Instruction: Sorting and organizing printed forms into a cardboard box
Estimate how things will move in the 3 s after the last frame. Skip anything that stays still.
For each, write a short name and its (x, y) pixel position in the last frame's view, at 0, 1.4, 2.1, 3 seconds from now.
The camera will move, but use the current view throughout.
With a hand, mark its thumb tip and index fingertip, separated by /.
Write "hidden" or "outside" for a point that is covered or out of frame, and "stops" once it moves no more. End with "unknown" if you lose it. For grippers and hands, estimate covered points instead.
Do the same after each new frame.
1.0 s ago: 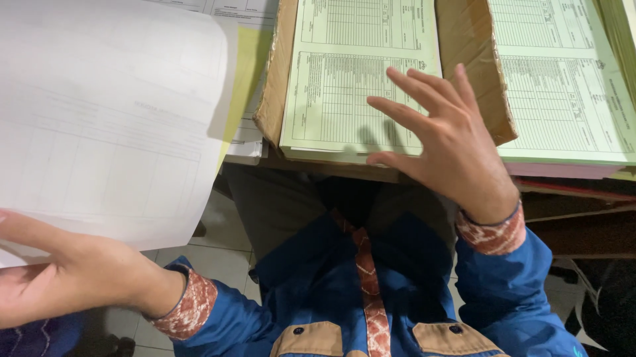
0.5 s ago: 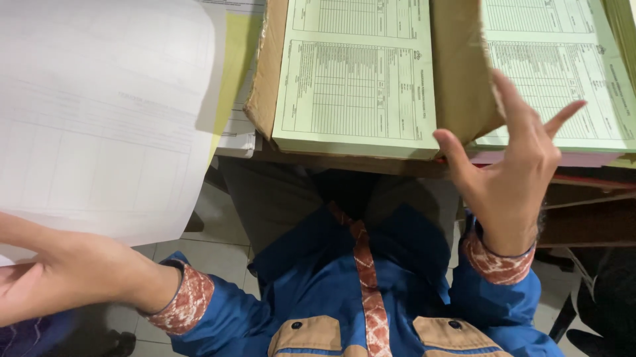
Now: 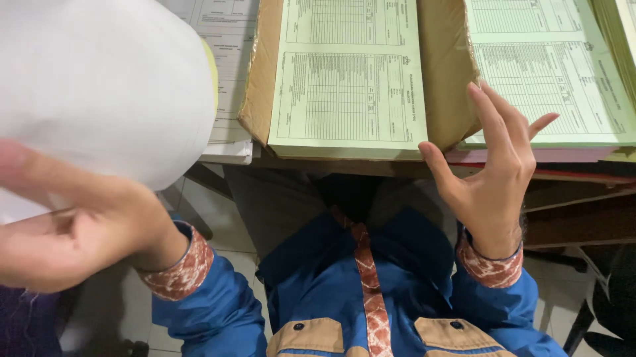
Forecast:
bunch of white and yellow printed forms: (104, 99) (355, 96) stops
left hand: outside (343, 131)/(338, 128) (317, 153)/(326, 141) (384, 179)/(402, 164)
right hand: (422, 142)/(471, 89) (411, 160)/(424, 144) (411, 191)/(423, 147) (425, 171)/(433, 154)

